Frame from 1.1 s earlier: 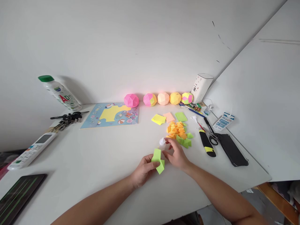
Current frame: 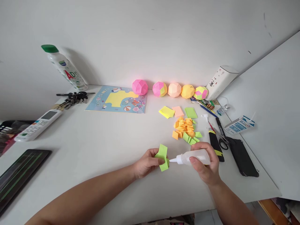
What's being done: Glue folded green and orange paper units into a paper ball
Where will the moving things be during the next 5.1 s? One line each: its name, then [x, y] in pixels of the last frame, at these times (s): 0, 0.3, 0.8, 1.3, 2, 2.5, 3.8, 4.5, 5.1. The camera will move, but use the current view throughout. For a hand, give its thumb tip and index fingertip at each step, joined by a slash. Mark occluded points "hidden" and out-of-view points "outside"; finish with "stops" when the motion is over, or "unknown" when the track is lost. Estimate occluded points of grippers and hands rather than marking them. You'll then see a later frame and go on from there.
small translucent glue bottle: [193, 158] [189, 158] [188, 158] [188, 157] [189, 158] [189, 159] [190, 159] [188, 157] [184, 151]
right hand: [191, 156]/[194, 149] [186, 156]/[190, 149] [186, 153]/[190, 147] [186, 152]/[190, 146] [187, 152]/[190, 147] [188, 151]/[190, 147] [186, 154]/[189, 149] [187, 151]/[190, 147] [186, 140]/[186, 142]

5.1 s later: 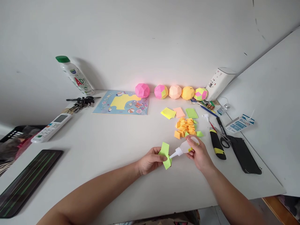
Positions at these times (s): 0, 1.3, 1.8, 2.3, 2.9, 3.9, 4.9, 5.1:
small translucent glue bottle: [186, 147] [188, 135] [168, 137] stops
green folded paper unit: [188, 137] [188, 137] [188, 137] [189, 137] [175, 156] [177, 159] stops
left hand: [168, 159]/[168, 158] [167, 158]/[169, 157] [169, 163]/[171, 163] [170, 161]/[171, 160] [169, 159]/[174, 157] stops
right hand: [187, 138]/[187, 141] [185, 141]/[184, 134] [168, 143]/[168, 135] [188, 137]/[190, 141] [177, 155]/[177, 157] [177, 157]/[180, 158] [176, 158]/[177, 160] [175, 158]/[177, 160]

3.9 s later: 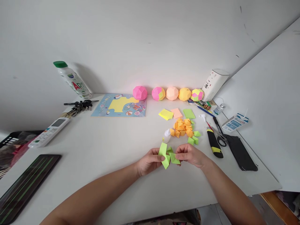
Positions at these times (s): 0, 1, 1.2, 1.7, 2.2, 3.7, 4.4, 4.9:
green folded paper assembly: [165, 155] [166, 155] [165, 156] [166, 155] [165, 155] [164, 157] [169, 148] [164, 149]
right hand: [175, 157]/[177, 158] [173, 158]/[175, 160] [173, 158]/[175, 160] [171, 157]/[175, 159] [171, 156]/[176, 158] [169, 161]/[172, 162] [175, 152]/[175, 156] [174, 150]/[171, 152]

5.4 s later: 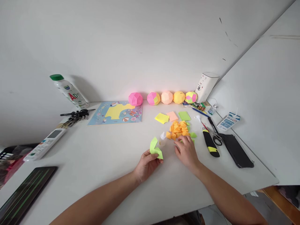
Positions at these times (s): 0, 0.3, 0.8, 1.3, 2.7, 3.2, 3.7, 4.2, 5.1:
green folded paper assembly: [156, 149] [157, 149] [158, 152] [161, 155] stops
small translucent glue bottle: [163, 139] [163, 139] [176, 139] [184, 151] [178, 152] [178, 153] [178, 156] [178, 152] [178, 150]
left hand: [159, 154]/[159, 154] [160, 155]/[160, 154] [162, 159]/[163, 157] [162, 158]/[164, 157] [161, 159]/[163, 157] [160, 158]/[162, 156] [160, 158]/[162, 156] [162, 160]/[164, 157] [162, 160]/[164, 157]
right hand: [175, 146]/[172, 145] [162, 147]/[163, 132] [180, 144]/[182, 132] [187, 150]/[190, 145] [179, 154]/[181, 150] [180, 155]/[181, 151] [182, 158]/[182, 153] [181, 151]/[183, 147] [181, 146]/[182, 142]

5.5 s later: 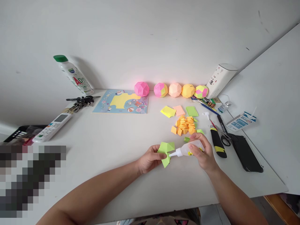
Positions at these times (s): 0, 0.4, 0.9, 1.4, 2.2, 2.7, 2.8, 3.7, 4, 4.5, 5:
small translucent glue bottle: [188, 149] [187, 148] [187, 148] [187, 147] [186, 151] [187, 131] [184, 134] [171, 133] stops
green folded paper unit: [187, 139] [187, 139] hidden hidden hidden hidden hidden [190, 140] [186, 138] [176, 153] [174, 150]
right hand: [189, 144]/[191, 140] [188, 141]/[188, 140] [187, 141]/[187, 142] [188, 139]/[189, 141] [186, 142]/[187, 144] [189, 138]/[187, 132] [181, 142]/[182, 133] [191, 141]/[186, 138] [188, 141]/[186, 144] [177, 151]/[177, 149] [176, 152]/[170, 151]

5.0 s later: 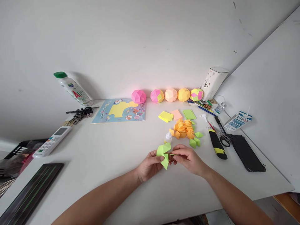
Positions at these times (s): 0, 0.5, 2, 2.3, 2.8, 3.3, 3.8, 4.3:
left hand: [165, 158]/[170, 156] [167, 159]/[171, 156] [169, 161]/[175, 159] [168, 160]/[174, 160] [168, 159]/[171, 159] [168, 159]/[171, 159] [168, 159]/[171, 159] [171, 163]/[173, 157]
right hand: [174, 156]/[169, 156] [174, 152]/[171, 152] [172, 157]/[177, 156] stops

